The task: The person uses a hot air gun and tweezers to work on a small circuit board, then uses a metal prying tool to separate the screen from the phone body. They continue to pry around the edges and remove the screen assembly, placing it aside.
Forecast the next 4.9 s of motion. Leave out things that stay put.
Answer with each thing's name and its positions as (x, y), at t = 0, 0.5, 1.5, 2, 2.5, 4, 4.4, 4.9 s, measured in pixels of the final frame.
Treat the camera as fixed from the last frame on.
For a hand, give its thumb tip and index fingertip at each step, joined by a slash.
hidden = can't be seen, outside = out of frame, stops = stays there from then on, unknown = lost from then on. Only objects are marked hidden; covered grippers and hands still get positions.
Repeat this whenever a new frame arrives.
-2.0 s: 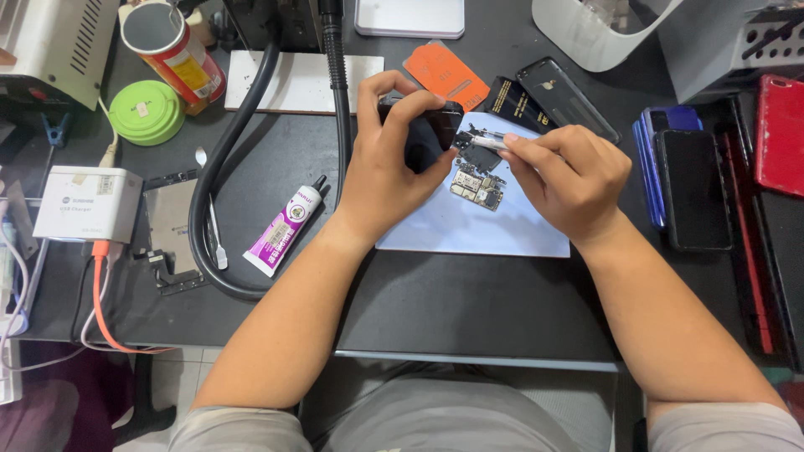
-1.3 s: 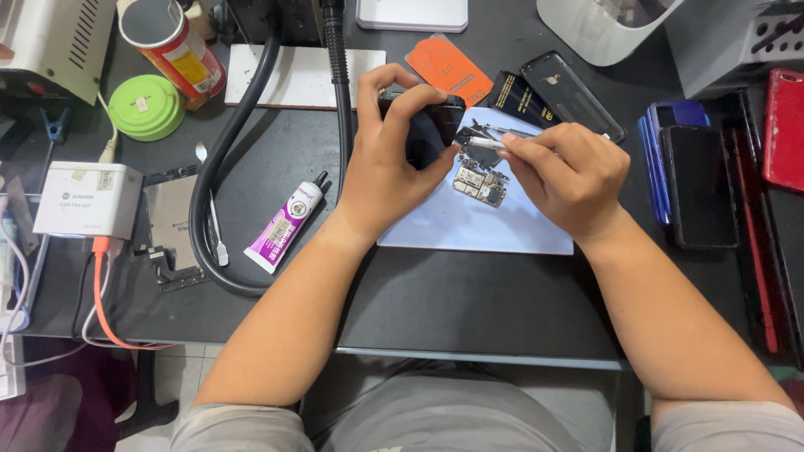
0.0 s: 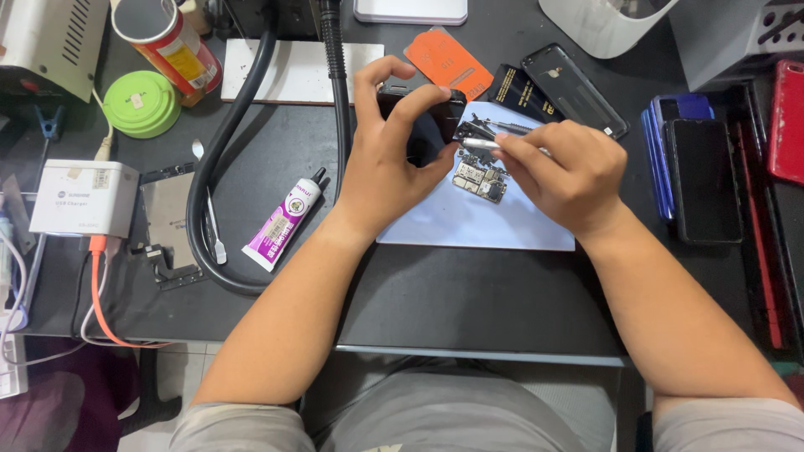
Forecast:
black smartphone with cracked screen: (427, 126) (433, 129) (435, 134) (437, 137) (426, 128) (418, 131) (416, 124) (410, 122)
silver metal prying knife: (502, 147) (519, 139) (518, 140) (515, 140) (545, 127) (494, 155) (489, 155) (482, 161)
left hand: (452, 148)/(441, 90) (455, 152)/(450, 99) (456, 156)/(447, 103) (458, 156)/(445, 112) (454, 148)/(430, 98) (453, 141)/(418, 103) (445, 139)/(406, 101) (440, 135)/(397, 97)
right hand: (495, 148)/(505, 139) (508, 132)/(520, 125) (501, 144)/(518, 136) (502, 145)/(519, 139) (533, 128)/(550, 126) (482, 156)/(496, 148) (478, 157)/(494, 149) (469, 165)/(483, 156)

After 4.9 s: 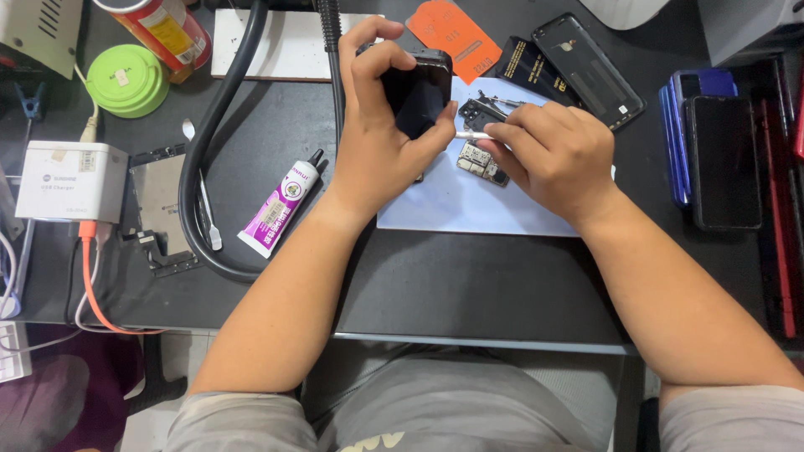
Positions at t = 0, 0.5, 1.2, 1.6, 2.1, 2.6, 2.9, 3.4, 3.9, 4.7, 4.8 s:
black smartphone with cracked screen: (416, 94) (395, 88) (392, 85) (390, 84) (387, 82) (386, 81) (409, 97) (428, 111) (457, 114) (466, 140) (455, 123)
silver metal prying knife: (494, 137) (492, 136) (490, 136) (493, 143) (495, 145) (510, 132) (561, 123) (546, 119) (578, 93) (571, 91) (571, 75)
left hand: (448, 108)/(401, 66) (422, 81)/(357, 39) (421, 80)/(354, 37) (413, 75)/(347, 34) (411, 74)/(344, 33) (372, 58)/(314, 21) (395, 68)/(338, 28) (442, 93)/(389, 42) (468, 176)/(429, 38) (448, 145)/(459, 101) (434, 140)/(430, 80)
right hand: (479, 141)/(495, 131) (488, 137)/(491, 129) (489, 139)/(491, 126) (493, 140)/(497, 134) (488, 146)/(503, 137) (503, 132)/(513, 126) (506, 144)/(543, 142) (494, 155)/(531, 134) (523, 142)/(563, 113) (536, 118)/(560, 104) (547, 99)/(560, 101)

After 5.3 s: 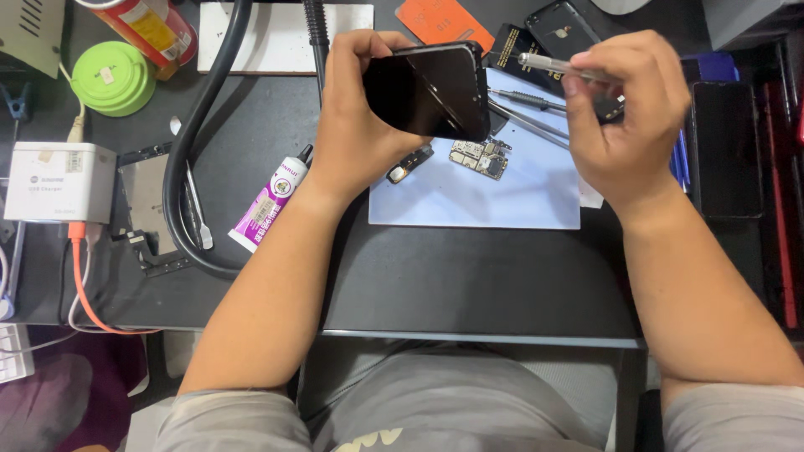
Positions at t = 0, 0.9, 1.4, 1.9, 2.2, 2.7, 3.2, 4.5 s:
black smartphone with cracked screen: (421, 90) (419, 77) (420, 79) (420, 78) (421, 81) (423, 81) (424, 83) (434, 80)
silver metal prying knife: (572, 69) (548, 86) (549, 92) (547, 97) (547, 101) (543, 103) (537, 103) (536, 104)
left hand: (432, 124)/(384, 57) (401, 96)/(389, 39) (404, 101)/(392, 38) (402, 102)/(393, 38) (401, 104)/(392, 40) (402, 109)/(395, 43) (401, 106)/(393, 44) (414, 113)/(409, 41)
right hand: (574, 68)/(585, 66) (570, 87)/(570, 84) (557, 88)/(571, 90) (542, 102)/(567, 97) (539, 98)/(564, 98) (529, 105)/(560, 101) (533, 102)/(540, 96) (530, 108)/(542, 102)

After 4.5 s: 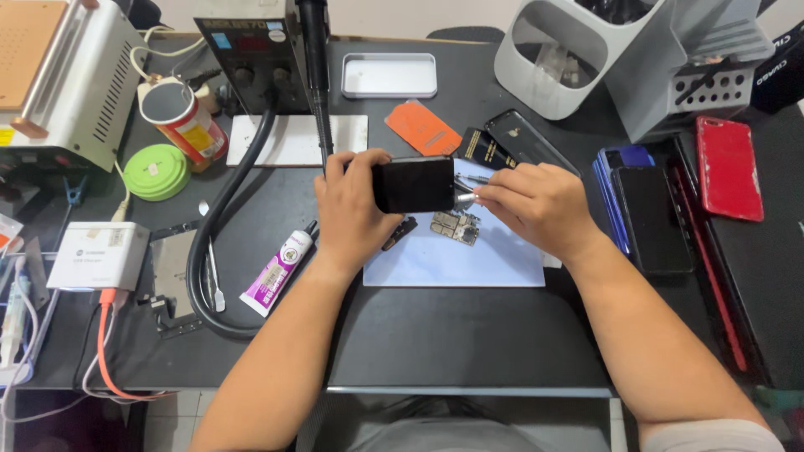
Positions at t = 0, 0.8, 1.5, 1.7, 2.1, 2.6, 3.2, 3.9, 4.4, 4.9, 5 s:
black smartphone with cracked screen: (407, 185) (405, 189) (402, 183) (400, 184) (398, 185) (398, 176) (418, 200) (422, 207) (434, 193) stops
silver metal prying knife: (480, 197) (479, 198) (474, 198) (473, 199) (472, 200) (488, 185) (496, 191) (505, 192) (522, 186) (532, 204) (538, 219)
left hand: (394, 208)/(387, 160) (393, 213)/(385, 166) (388, 207)/(381, 161) (388, 205)/(379, 162) (385, 207)/(378, 161) (409, 199)/(368, 160) (443, 238)/(393, 182) (441, 249)/(394, 183) (432, 222)/(383, 190) (425, 221)/(394, 199) (425, 228)/(407, 201)
right hand: (477, 201)/(483, 196) (473, 200)/(478, 192) (474, 201)/(477, 196) (472, 202)/(477, 195) (467, 201)/(474, 196) (483, 189)/(490, 188) (453, 238)/(486, 194) (454, 242)/(498, 191) (461, 224)/(511, 186) (459, 235)/(515, 199) (456, 239)/(513, 205)

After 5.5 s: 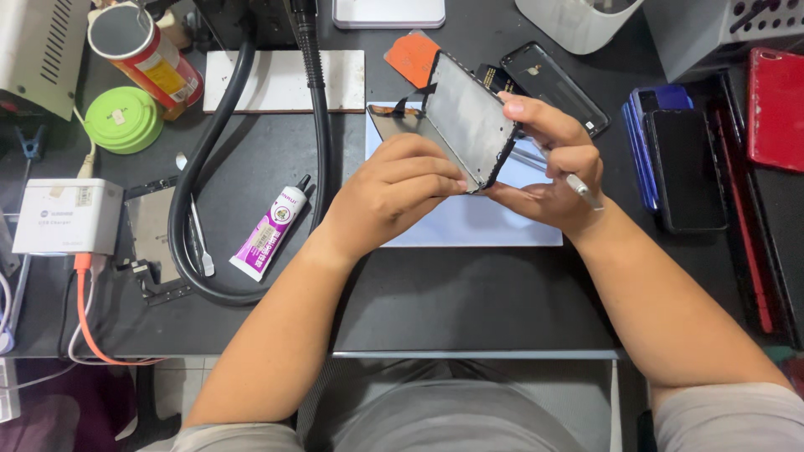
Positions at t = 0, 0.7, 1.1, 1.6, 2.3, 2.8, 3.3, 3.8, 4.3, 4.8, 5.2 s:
black smartphone with cracked screen: (460, 126) (460, 128) (456, 166) (459, 177) (418, 137) (424, 144) (436, 166) (436, 168) (435, 173) stops
silver metal prying knife: (575, 183) (575, 192) (603, 186) (589, 143) (565, 90) (627, 72) (585, 75) (576, 84) (576, 94) (570, 98) (567, 94)
left hand: (451, 199)/(461, 186) (447, 199)/(460, 173) (433, 199)/(413, 156) (445, 222)/(449, 181) (420, 137)/(425, 121) (425, 142)/(432, 128) (438, 158)/(444, 154) (440, 160)/(446, 153) (441, 169)/(442, 164) (440, 171)/(443, 167) (441, 174)/(439, 175)
right hand: (470, 185)/(547, 155) (471, 188)/(549, 160) (493, 218)/(570, 170) (516, 201)/(569, 145) (575, 77)/(564, 54) (594, 76)/(582, 60) (574, 81)/(577, 62) (560, 86)/(570, 81) (558, 100)/(571, 93) (551, 104)/(564, 95) (552, 101)/(563, 93)

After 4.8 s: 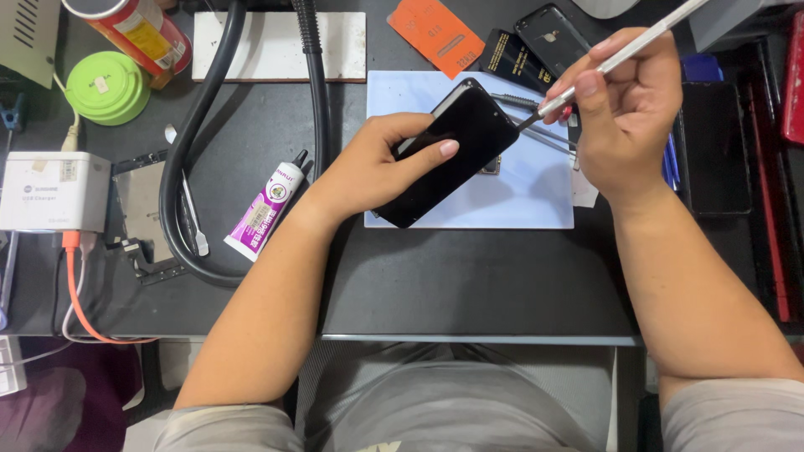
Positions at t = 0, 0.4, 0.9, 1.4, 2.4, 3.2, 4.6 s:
black smartphone with cracked screen: (443, 153) (445, 155) (447, 166) (452, 158) (451, 162) (449, 136) (448, 140)
silver metal prying knife: (608, 65) (605, 61) (588, 73) (572, 56) (575, 61) (620, 60) (580, 76)
left hand: (452, 150)/(455, 143) (453, 152)/(450, 152) (452, 156)/(448, 163) (452, 136)/(462, 144) (451, 135)/(460, 145) (438, 110)/(451, 124) (433, 108)/(455, 112)
right hand: (585, 73)/(601, 62) (586, 68)/(600, 59) (565, 84)/(573, 71) (569, 54)/(559, 56) (571, 62)/(568, 64) (597, 60)/(606, 56) (575, 67)/(568, 73)

